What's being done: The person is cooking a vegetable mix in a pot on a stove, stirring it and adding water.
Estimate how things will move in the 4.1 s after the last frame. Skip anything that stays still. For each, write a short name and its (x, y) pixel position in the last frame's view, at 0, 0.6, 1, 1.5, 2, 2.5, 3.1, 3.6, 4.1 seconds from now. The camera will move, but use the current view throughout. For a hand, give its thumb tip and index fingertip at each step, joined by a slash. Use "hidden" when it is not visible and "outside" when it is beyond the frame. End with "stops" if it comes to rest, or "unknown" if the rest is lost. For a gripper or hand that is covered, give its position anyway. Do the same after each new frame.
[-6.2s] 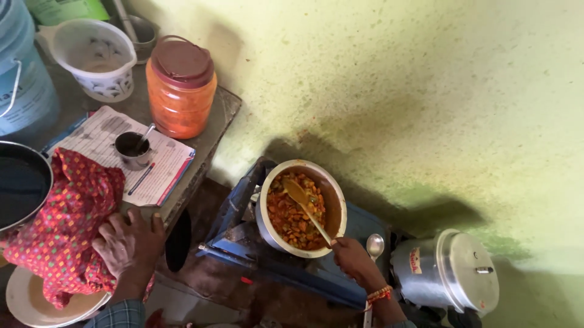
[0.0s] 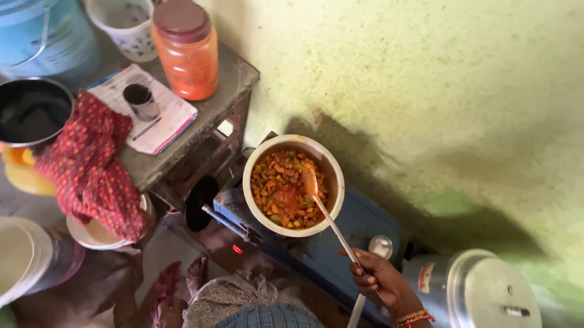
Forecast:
long-handled metal slotted spoon: (332, 224) (299, 229) (290, 235) (343, 210) (354, 197) (343, 175) (317, 226) (300, 220) (319, 218)
right hand: (356, 256)/(342, 253) (318, 255)/(298, 250) (321, 263)/(308, 260) (379, 212)/(373, 214) (392, 206)/(383, 200) (377, 197)/(377, 179) (328, 242)/(335, 252) (312, 248)/(304, 256) (341, 260)/(333, 267)

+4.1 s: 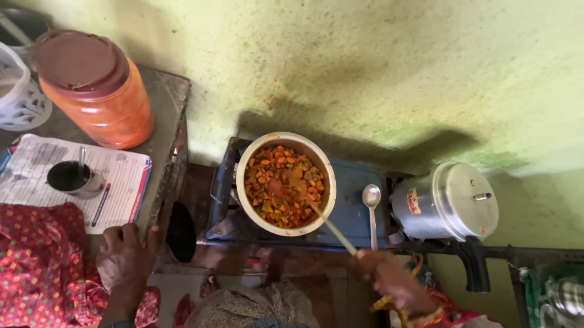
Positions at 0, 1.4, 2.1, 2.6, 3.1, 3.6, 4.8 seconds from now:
long-handled metal slotted spoon: (327, 221) (298, 230) (329, 222) (298, 217) (343, 195) (347, 198) (325, 212)
right hand: (361, 254)/(355, 263) (320, 251)/(317, 262) (353, 256)/(343, 269) (321, 237)/(323, 240) (382, 214)/(381, 204) (376, 219)/(374, 206) (355, 231)/(362, 233)

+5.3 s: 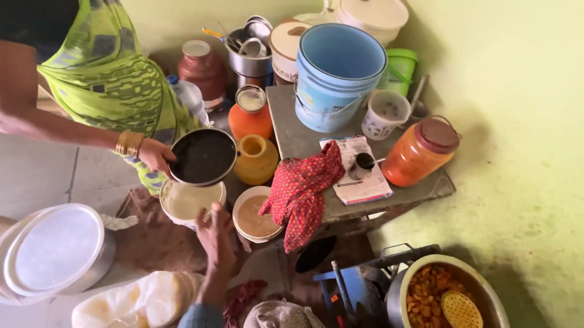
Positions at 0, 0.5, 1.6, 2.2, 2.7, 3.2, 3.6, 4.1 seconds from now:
long-handled metal slotted spoon: outside (430, 321) (452, 325) (455, 317) (464, 320) stops
black round pan with silver rim: (203, 157) (165, 176) (298, 209) (417, 248) (438, 255) (468, 243) (476, 243) (474, 241)
left hand: (218, 205)/(213, 206) (222, 192)/(216, 190) (296, 230)/(280, 225) (386, 244)/(389, 231) (412, 243)/(413, 222) (438, 231)/(438, 210) (448, 230)/(452, 209) (448, 227)/(449, 204)

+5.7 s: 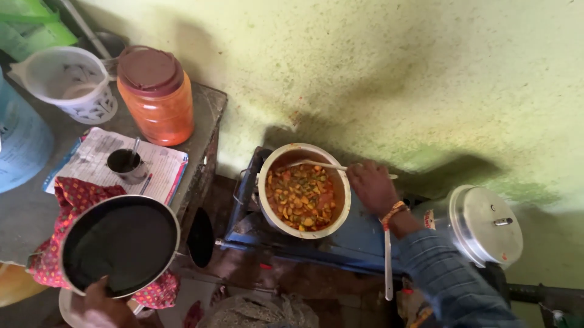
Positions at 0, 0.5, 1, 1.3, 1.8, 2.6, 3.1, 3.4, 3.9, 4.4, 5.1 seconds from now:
long-handled metal slotted spoon: (330, 167) (355, 210) (335, 213) (337, 200) (342, 217) (329, 198) (343, 196) (338, 177) (353, 185) (346, 224) (329, 183)
black round pan with silver rim: (120, 246) (81, 266) (80, 265) (66, 265) (56, 278) (66, 272) (60, 270) (72, 265) (72, 263) (80, 264) (80, 267)
left hand: (109, 304)/(97, 297) (89, 303)/(75, 307) (98, 301)/(88, 293) (93, 297)/(57, 311) (41, 303)/(35, 300) (58, 306)/(56, 302) (62, 320)/(44, 317) (63, 298)/(73, 297) (57, 297)/(65, 298) (52, 285)/(52, 292) (77, 300)/(71, 298)
right hand: (356, 182)/(351, 168) (395, 240)/(392, 229) (361, 227)/(358, 217) (366, 208)/(364, 206) (358, 223)/(355, 220) (354, 215)/(352, 208) (379, 216)/(371, 203) (358, 190)/(355, 180) (375, 198)/(373, 186) (379, 247)/(376, 239) (357, 198)/(355, 196)

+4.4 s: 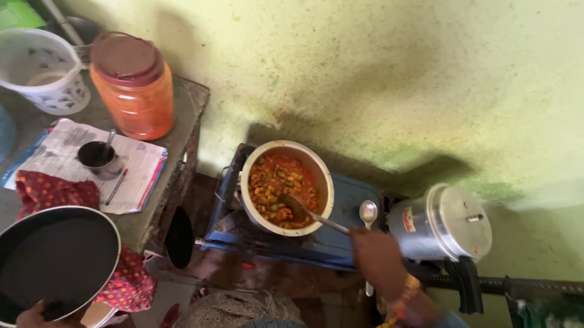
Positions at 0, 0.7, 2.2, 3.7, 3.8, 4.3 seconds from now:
long-handled metal slotted spoon: (326, 221) (310, 180) (329, 213) (309, 223) stops
black round pan with silver rim: (53, 265) (53, 268) hidden (209, 219) (221, 208) (237, 193)
left hand: (22, 288)/(23, 295) (49, 303)/(43, 301) unknown
right hand: (358, 244)/(356, 236) (338, 196)/(337, 194) (360, 218)/(355, 213) (338, 239)/(334, 229) stops

